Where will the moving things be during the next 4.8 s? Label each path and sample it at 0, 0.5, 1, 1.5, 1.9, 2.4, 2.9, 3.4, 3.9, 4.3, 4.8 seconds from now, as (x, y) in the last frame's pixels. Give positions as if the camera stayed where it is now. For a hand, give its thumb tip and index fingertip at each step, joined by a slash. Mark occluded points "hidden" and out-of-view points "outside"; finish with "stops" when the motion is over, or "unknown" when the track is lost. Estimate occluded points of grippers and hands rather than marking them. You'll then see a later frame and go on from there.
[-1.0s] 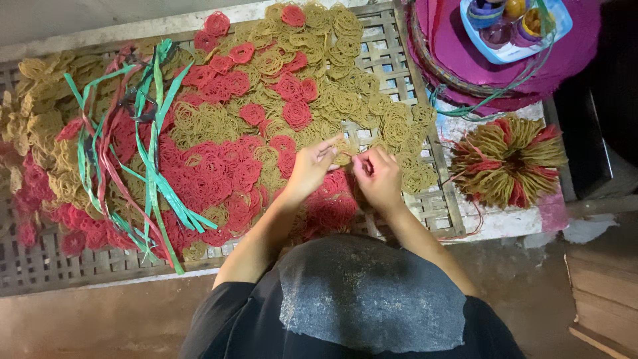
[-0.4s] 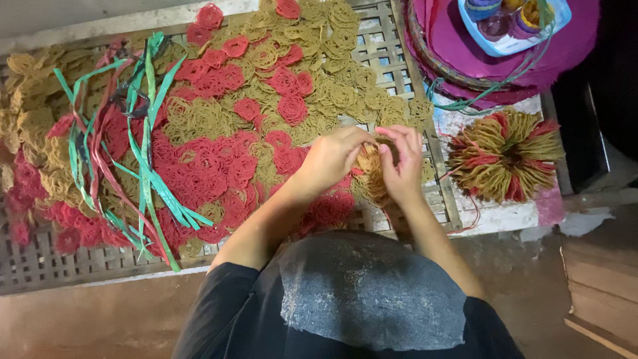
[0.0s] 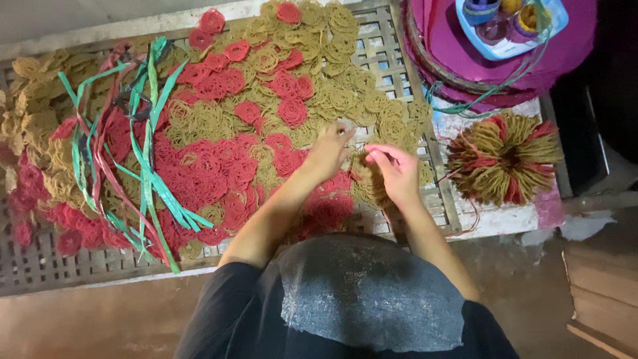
yellow coiled noodle cracker: (344, 133) (341, 139) (347, 144) (361, 151) hidden hidden hidden hidden hidden hidden hidden
yellow coiled noodle cracker: hidden hidden hidden hidden hidden (326, 116) (327, 129) (346, 141) (354, 154) hidden hidden
left hand: (352, 154)/(358, 131) (333, 138)/(340, 128) (338, 146)/(344, 131) (350, 143)/(360, 132) (346, 119)/(353, 106) (323, 130)/(341, 108) (336, 129)/(337, 117) (342, 137)/(355, 123) (347, 147)/(357, 137) (347, 104)/(366, 80) (349, 101)/(352, 94)
right hand: (373, 154)/(367, 148) (360, 155)/(360, 159) (358, 150)/(365, 154) (383, 144)/(384, 137) (374, 142)/(363, 148) (364, 150)/(359, 145) (364, 149)/(359, 151) (354, 148)/(359, 150) (374, 144)/(374, 133) (357, 147)/(352, 144) (359, 139)/(353, 137)

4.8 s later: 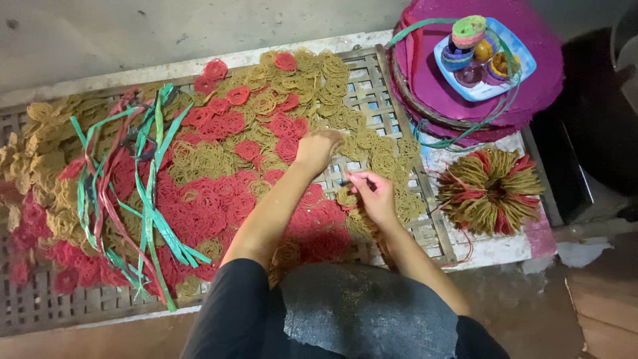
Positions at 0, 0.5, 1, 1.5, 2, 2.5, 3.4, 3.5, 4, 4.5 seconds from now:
yellow coiled noodle cracker: (335, 141) (342, 162) (346, 168) (346, 174) (352, 187) hidden hidden hidden hidden hidden
yellow coiled noodle cracker: hidden hidden hidden hidden hidden (345, 137) (347, 156) (348, 159) (346, 175) hidden
left hand: (342, 140)/(345, 133) (336, 158)/(341, 152) (340, 169)/(349, 158) (340, 175)/(349, 162) (351, 171)/(358, 163) (341, 146)/(359, 128) (338, 159)/(346, 152) (338, 162)/(345, 154) (343, 175)/(354, 166) (357, 152)/(369, 136)
right hand: (352, 175)/(347, 173) (359, 169)/(358, 174) (355, 175)/(356, 179) (357, 173)/(358, 178) (370, 172)/(367, 161) (357, 175)/(354, 169) (349, 173)/(342, 177) (347, 171)/(340, 176) (352, 173)/(346, 175) (358, 174)/(350, 172)

